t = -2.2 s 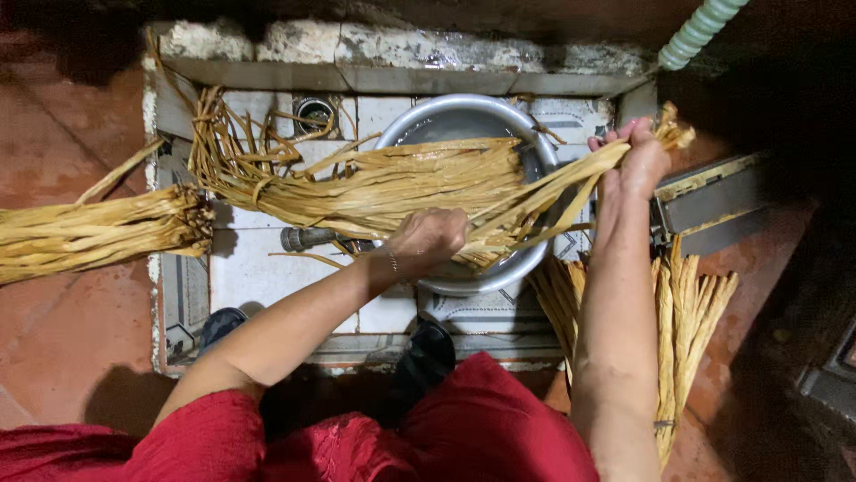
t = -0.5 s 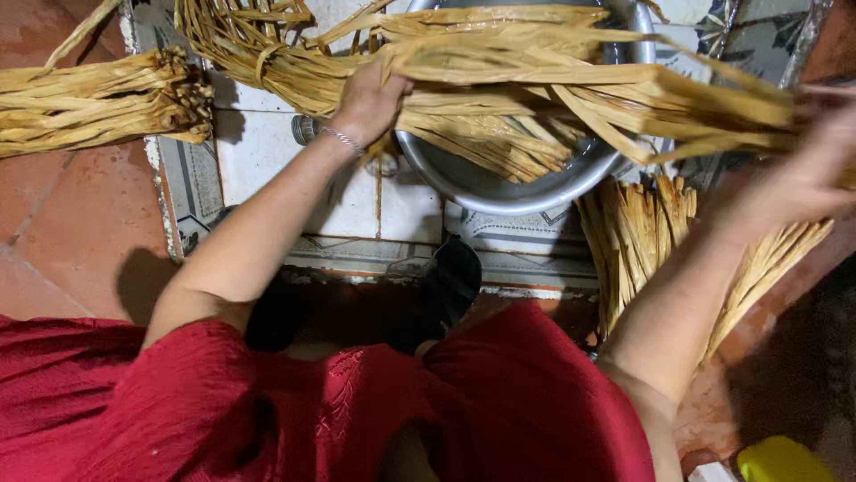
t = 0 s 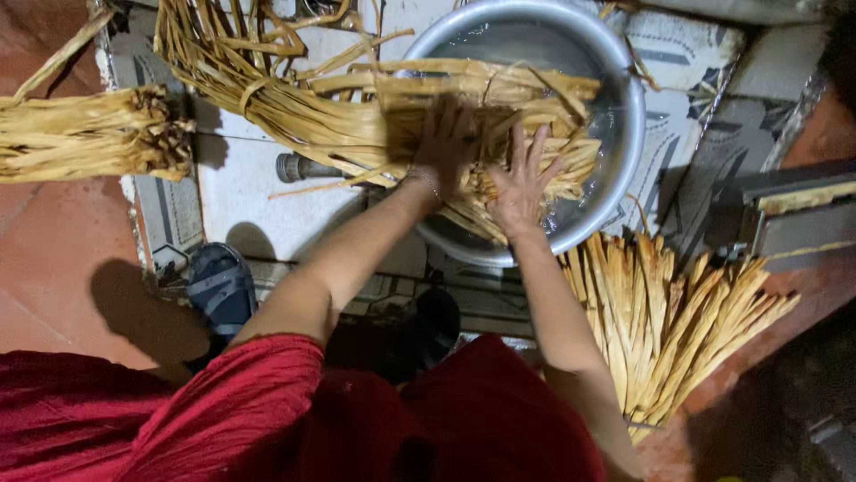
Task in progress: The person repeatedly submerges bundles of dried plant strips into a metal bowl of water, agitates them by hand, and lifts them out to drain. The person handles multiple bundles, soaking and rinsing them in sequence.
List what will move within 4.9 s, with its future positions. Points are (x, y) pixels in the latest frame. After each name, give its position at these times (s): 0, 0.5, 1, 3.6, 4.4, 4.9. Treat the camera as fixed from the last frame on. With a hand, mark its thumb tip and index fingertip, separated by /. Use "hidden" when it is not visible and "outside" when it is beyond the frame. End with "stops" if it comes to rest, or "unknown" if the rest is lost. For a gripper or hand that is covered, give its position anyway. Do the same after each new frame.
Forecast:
bunch of tan plant strips: (468, 134) (498, 110) (595, 213) outside hidden hidden
left hand: (470, 156)/(485, 132) (474, 139)/(486, 104) (511, 219)/(542, 107) (65, 182)/outside (427, 145)/(427, 141) (483, 195)/(482, 190)
right hand: (512, 188)/(494, 164) (499, 168)/(503, 142) (659, 174)/(644, 172) (662, 191)/(696, 166) (575, 274)/(597, 244) (567, 230)/(543, 224)

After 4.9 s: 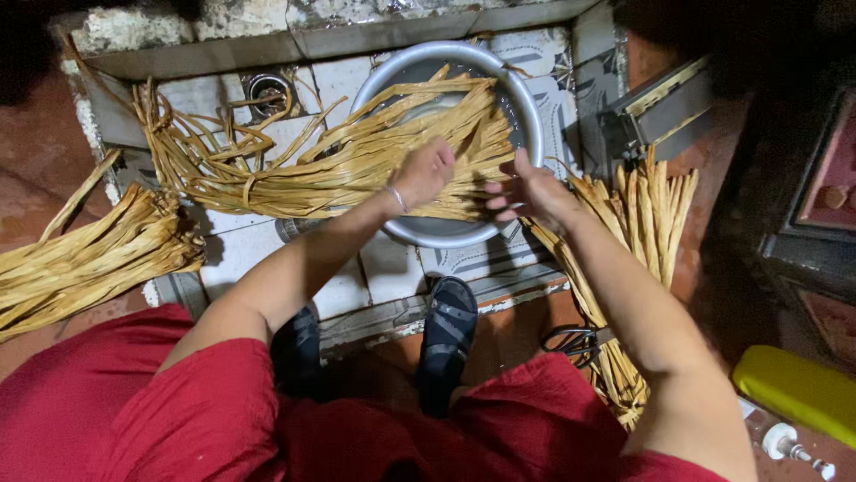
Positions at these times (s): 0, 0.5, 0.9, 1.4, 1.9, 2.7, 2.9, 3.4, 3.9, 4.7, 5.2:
bunch of tan plant strips: hidden (497, 188) (464, 182) (485, 198) (575, 154) (576, 184) (565, 176) (533, 145) (544, 193) (551, 137) (596, 81)
left hand: (450, 164)/(448, 162) (481, 229)/(466, 235) (490, 123)/(494, 117) (535, 139)/(532, 153) (559, 172)/(546, 187) (427, 226)/(422, 226) (368, 218)/(368, 217) (393, 120)/(390, 101) (424, 104)/(421, 108) (544, 88)/(539, 80) (579, 91)/(566, 95)
right hand: (517, 152)/(500, 167) (547, 100)/(527, 100) (491, 103)/(468, 89) (572, 87)/(558, 84) (683, 44)/(677, 42) (832, 101)/(815, 102) (811, 104)/(800, 108) (650, 70)/(637, 67) (552, 102)/(544, 114) (571, 64)/(549, 57) (637, 23)/(613, 37)

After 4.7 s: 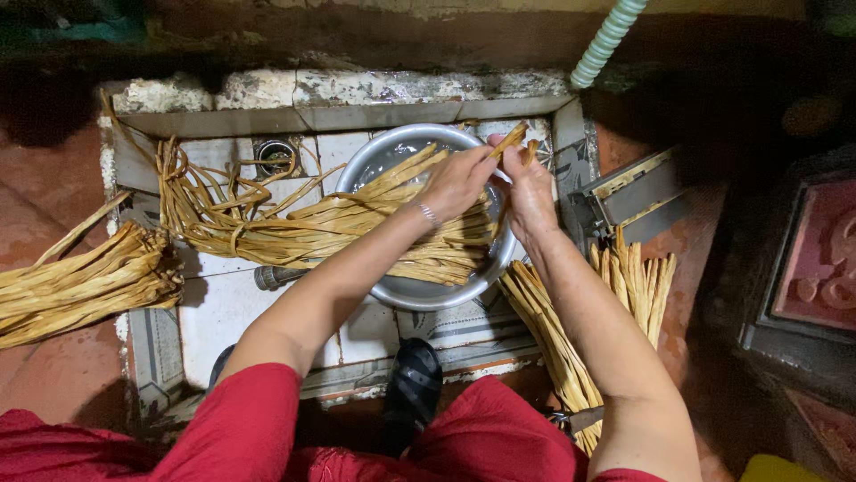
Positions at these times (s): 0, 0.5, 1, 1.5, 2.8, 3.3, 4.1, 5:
bunch of tan plant strips: (499, 208) (536, 161) (560, 190) (558, 232) (523, 235) (494, 266) (490, 233) (549, 222)
left hand: (491, 164)/(490, 158) (523, 169)/(514, 172) (546, 212)/(536, 208) (450, 283)/(448, 274) (348, 193)/(354, 181) (411, 169)/(402, 173) (511, 159)/(508, 166) (492, 263)/(481, 256)
right hand: (512, 146)/(496, 139) (567, 116)/(546, 125) (628, 121)/(618, 122) (728, 162)/(718, 161) (650, 161)/(640, 168) (501, 178)/(482, 187) (531, 139)/(503, 142) (752, 162)/(708, 159)

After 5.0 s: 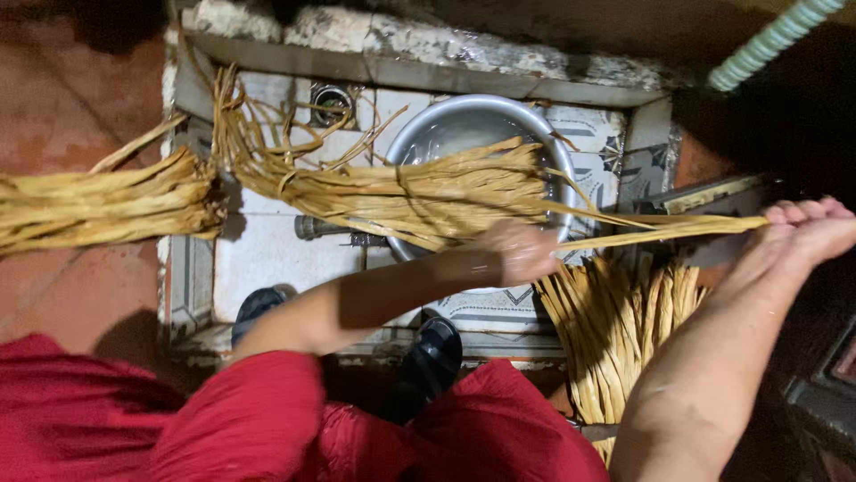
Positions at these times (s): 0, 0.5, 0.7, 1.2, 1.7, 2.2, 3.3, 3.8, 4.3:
bunch of tan plant strips: (615, 230) (609, 239) (601, 243) (578, 271) (518, 248) (531, 236) (638, 223) (618, 245) (595, 244)
left hand: (548, 262)/(537, 253) (432, 262)/(425, 264) (382, 252)/(399, 239) (432, 163)/(426, 155) (472, 178)/(471, 184) (554, 161)/(555, 145) (586, 244)/(578, 242) (501, 277)/(499, 275) (370, 227)/(361, 227)
right hand: outside/(818, 195) outside/(853, 221) outside/(853, 234) (716, 152)/(700, 165) (557, 162)/(534, 168) (569, 144)/(556, 130) (761, 182)/(747, 179) (834, 216)/(822, 216) (832, 236)/(820, 238)

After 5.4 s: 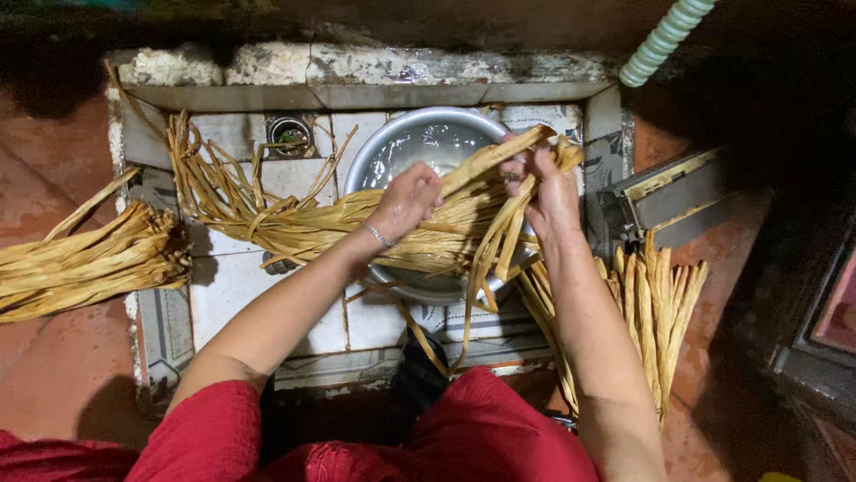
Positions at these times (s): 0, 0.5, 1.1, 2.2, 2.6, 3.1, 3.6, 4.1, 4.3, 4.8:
bunch of tan plant strips: (495, 241) (513, 233) (524, 234) (580, 238) (563, 238) (556, 256) (548, 276) (527, 278) (518, 266) (510, 243)
left hand: (441, 185)/(438, 188) (545, 147)/(546, 129) (576, 190)/(569, 193) (423, 298)/(420, 288) (331, 282)/(325, 281) (411, 190)/(405, 191) (432, 180)/(431, 174) (446, 172)/(443, 171) (454, 176)/(454, 172) (457, 188)/(460, 153)
right hand: (543, 147)/(526, 138) (568, 129)/(549, 116) (654, 123)/(638, 126) (806, 206)/(798, 209) unknown

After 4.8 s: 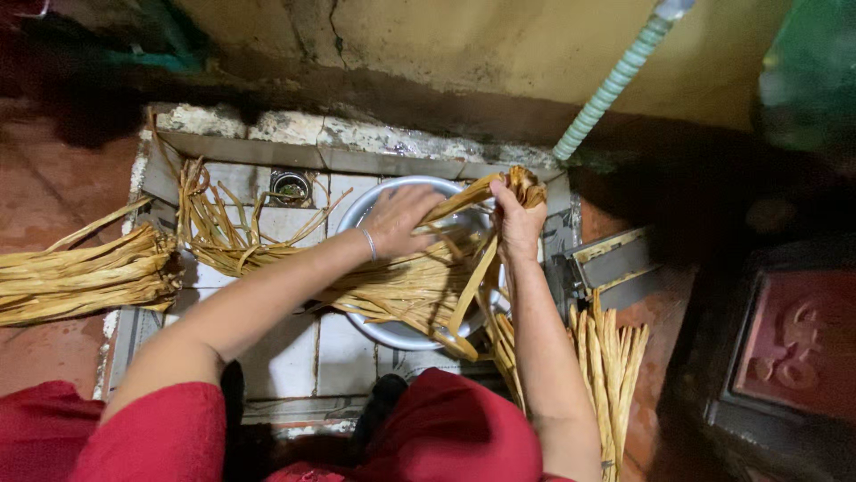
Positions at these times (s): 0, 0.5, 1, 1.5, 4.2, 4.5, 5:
bunch of tan plant strips: (475, 274) (450, 233) (434, 202) (542, 238) outside outside outside
left hand: (434, 227)/(438, 200) (458, 137)/(456, 158) (432, 139)/(438, 164) (443, 246)/(437, 260) outside (82, 288)/(61, 232) (94, 296)/(104, 245)
right hand: (493, 182)/(498, 180) (468, 111)/(451, 112) (549, 12)/(537, 34) (825, 189)/(785, 189) (71, 244)/(78, 244) (126, 246)/(143, 255) (313, 205)/(325, 202)

